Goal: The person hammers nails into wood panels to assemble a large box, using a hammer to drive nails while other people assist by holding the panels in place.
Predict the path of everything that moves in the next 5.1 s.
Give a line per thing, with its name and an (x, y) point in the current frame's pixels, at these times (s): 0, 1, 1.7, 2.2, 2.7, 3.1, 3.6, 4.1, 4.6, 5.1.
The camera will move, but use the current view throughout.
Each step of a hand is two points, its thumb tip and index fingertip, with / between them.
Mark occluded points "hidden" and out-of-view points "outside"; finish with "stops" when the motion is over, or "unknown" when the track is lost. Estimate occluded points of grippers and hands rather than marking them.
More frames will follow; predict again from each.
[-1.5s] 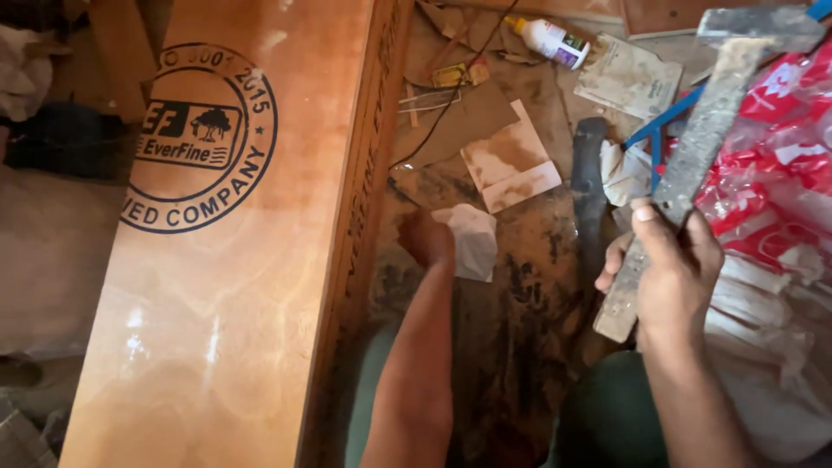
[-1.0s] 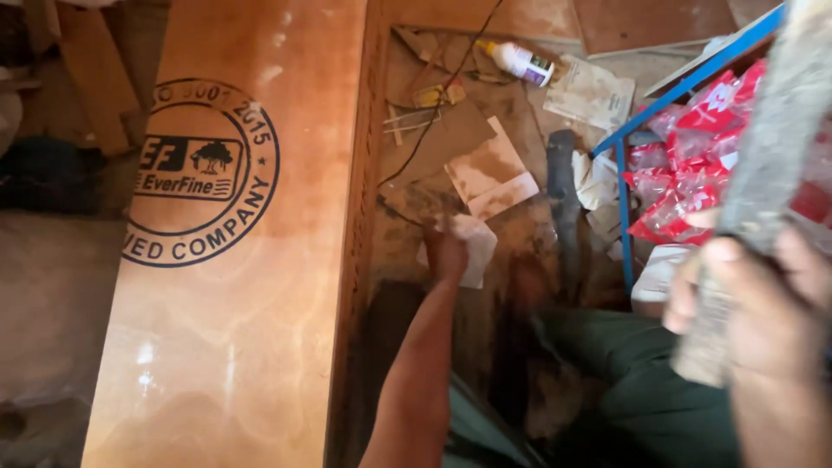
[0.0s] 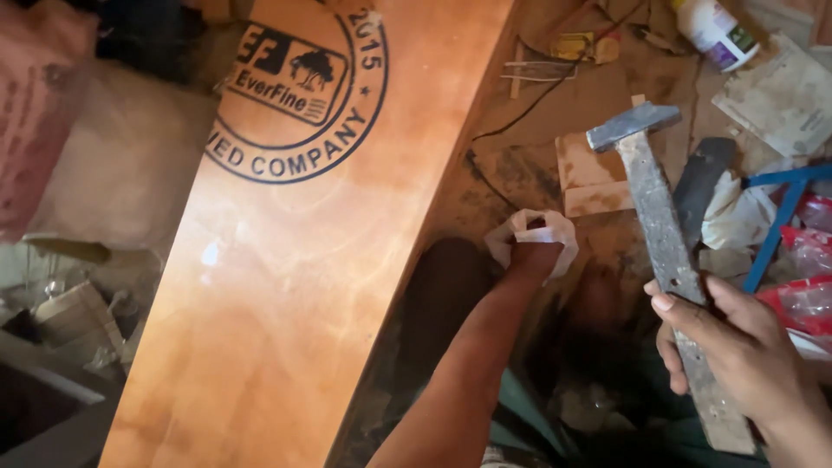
hammer with worn grey handle: (670, 254) (517, 260) (486, 252) (514, 258) (484, 296) (463, 289) (454, 294) (490, 296) (482, 272) (470, 275)
left hand: (557, 233)/(549, 228) (423, 192)/(424, 185) (423, 191)/(422, 186) (425, 219)/(421, 194) (425, 250)/(383, 189) (422, 252)/(382, 192) (427, 251)/(382, 191) (430, 250)/(383, 192) (429, 246)/(373, 194) (429, 250)/(373, 196)
right hand: (667, 301)/(657, 293) (539, 333)/(561, 305) (516, 320)/(536, 293) (526, 330)/(548, 310) (477, 302)/(462, 298) (459, 292)/(443, 290) (456, 300)/(447, 301) (478, 320)/(479, 312) (500, 325)/(521, 290) (490, 318)/(503, 293)

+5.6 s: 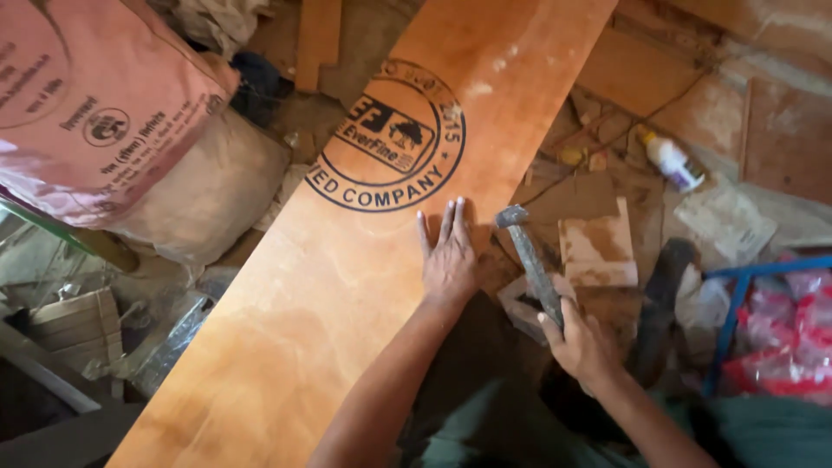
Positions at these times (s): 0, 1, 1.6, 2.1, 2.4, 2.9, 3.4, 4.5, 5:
hammer with worn grey handle: (536, 273) (545, 244) (608, 261) (719, 237) (716, 237) (756, 317) (738, 303) (636, 280) (585, 171)
left hand: (490, 259)/(459, 206) (482, 259)/(457, 208) (473, 249)/(468, 207) (455, 281)/(455, 240) (530, 337)/(534, 327) (537, 318)/(535, 315) (535, 319)/(534, 318) (503, 129)/(511, 116) (514, 114)/(515, 92)
right hand: (544, 317)/(560, 293) (549, 290)/(565, 285) (601, 306)/(627, 311) (692, 276)/(695, 280) (697, 275)/(691, 279) (740, 346)/(719, 339) (723, 324)/(700, 333) (625, 305)/(630, 319) (586, 212)/(600, 203)

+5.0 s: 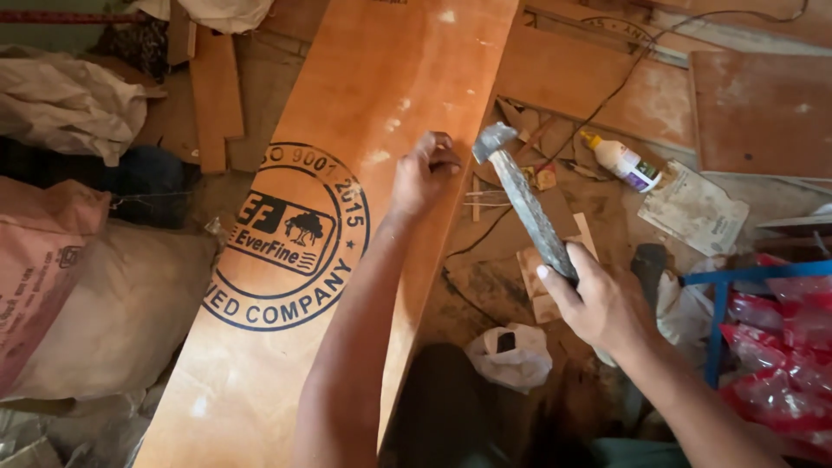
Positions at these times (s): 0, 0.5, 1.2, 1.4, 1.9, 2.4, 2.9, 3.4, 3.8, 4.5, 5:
hammer with worn grey handle: (536, 224) (524, 206) (514, 232) (507, 228) (491, 233) (497, 235) (548, 168) (524, 188) (678, 166) (503, 187) (517, 235)
left hand: (452, 166)/(448, 144) (449, 169)/(442, 144) (464, 200)/(427, 151) (464, 198)/(426, 150) (462, 197)/(424, 145) (459, 195)/(421, 143) (453, 193)/(421, 141) (451, 195)/(420, 140) (455, 197)/(415, 143) stops
right hand: (545, 271)/(559, 255) (527, 260)/(541, 257) (506, 236)/(493, 243) (504, 229)/(494, 241) (488, 230)/(483, 243) (490, 235)/(491, 248) (531, 235)/(540, 240) (519, 240)/(528, 240) (571, 235)/(567, 234) (514, 231)/(530, 225) (524, 271)/(537, 255)

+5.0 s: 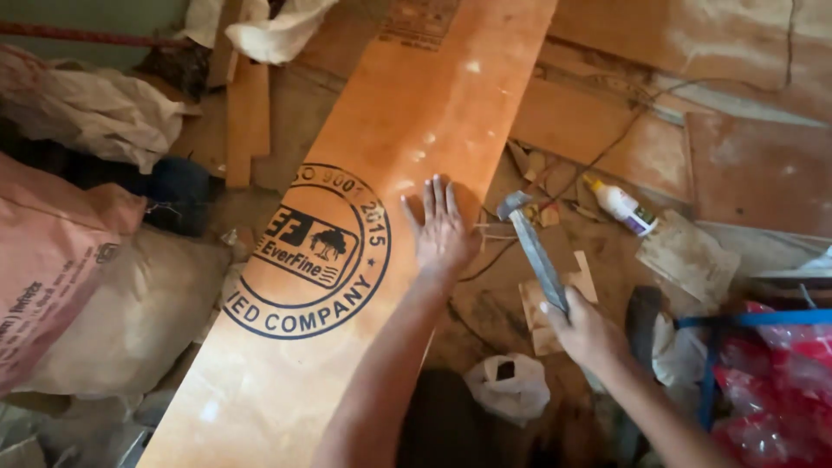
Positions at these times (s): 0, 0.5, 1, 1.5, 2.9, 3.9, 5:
hammer with worn grey handle: (543, 273) (645, 351) (739, 331) (807, 176) outside (798, 19) (589, 62)
small white plastic bag of nails: (508, 385) (508, 385) (553, 378) hidden (562, 38) (578, 66) (578, 66)
left hand: (481, 235)/(446, 181) (479, 186)/(468, 132) (528, 410)/(542, 377) (624, 334)/(627, 305) (561, 64)/(562, 54) (610, 80)/(618, 74) (501, 30)/(507, 26)
right hand: (550, 309)/(562, 295) (648, 409)/(660, 402) (728, 370)/(711, 376) (772, 204)/(764, 209) outside/(815, 100) (783, 36)/(770, 70) (597, 88)/(606, 77)

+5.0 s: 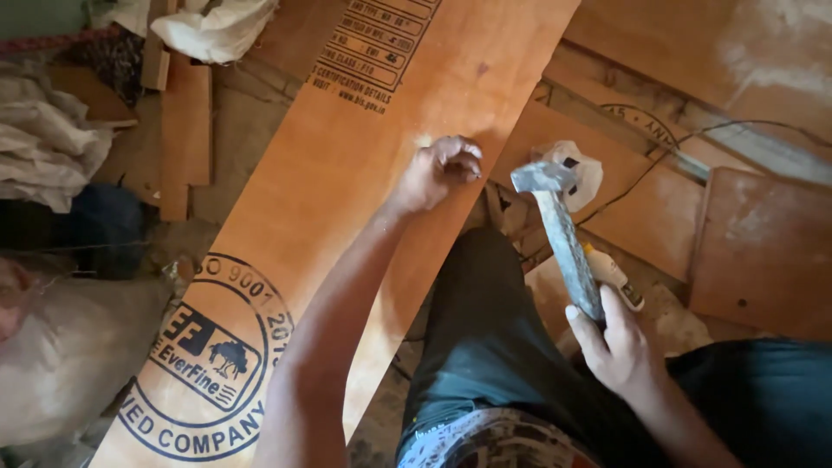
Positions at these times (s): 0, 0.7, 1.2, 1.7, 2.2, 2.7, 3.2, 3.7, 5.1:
hammer with worn grey handle: (572, 260) (549, 257) (554, 287) (520, 288) (527, 288) (559, 270) (629, 280) (606, 271) (530, 302)
small nail: (478, 172) (479, 191) hidden hidden hidden hidden (482, 200) stops
left hand: (463, 165)/(473, 157) (472, 195)/(479, 168) (475, 241)/(462, 180) (473, 245)/(450, 183) (471, 245)/(447, 185) (471, 240)/(449, 183) (473, 239)/(450, 181) (474, 244)/(449, 184) (475, 240)/(452, 176)
right hand: (573, 311)/(590, 289) (544, 310)/(565, 291) (554, 297)/(537, 298) (510, 289)/(499, 293) (524, 292)/(511, 300) (552, 314)/(557, 310) (578, 328)/(598, 328) (577, 324)/(584, 309) (535, 307)/(517, 312)

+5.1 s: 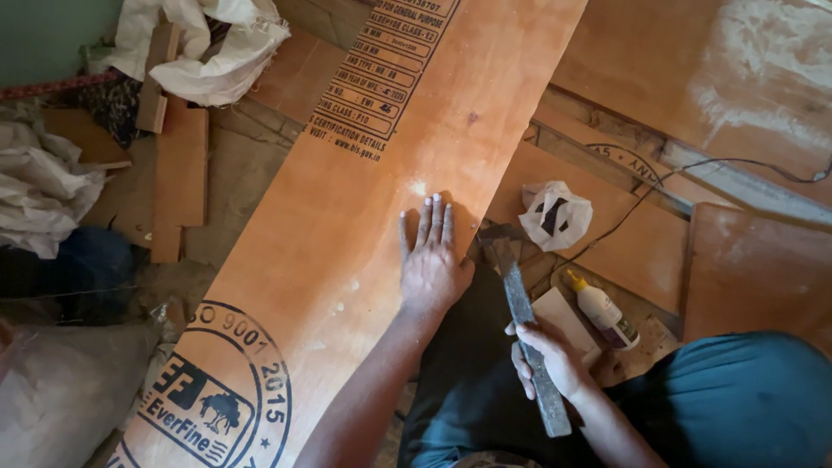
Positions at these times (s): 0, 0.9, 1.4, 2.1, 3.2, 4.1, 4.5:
hammer with worn grey handle: (523, 321) (548, 309) (549, 312) (510, 298) (508, 286) (594, 234) (547, 252)
left hand: (466, 263)/(442, 203) (463, 261)/(441, 206) (460, 255)/(440, 201) (464, 246)/(441, 193) stops
right hand: (527, 326)/(511, 332) (529, 310)/(516, 314) (536, 309)/(519, 309) (506, 298)/(492, 306) (504, 284)/(494, 291) (578, 314)/(591, 306) (562, 299)/(577, 289)

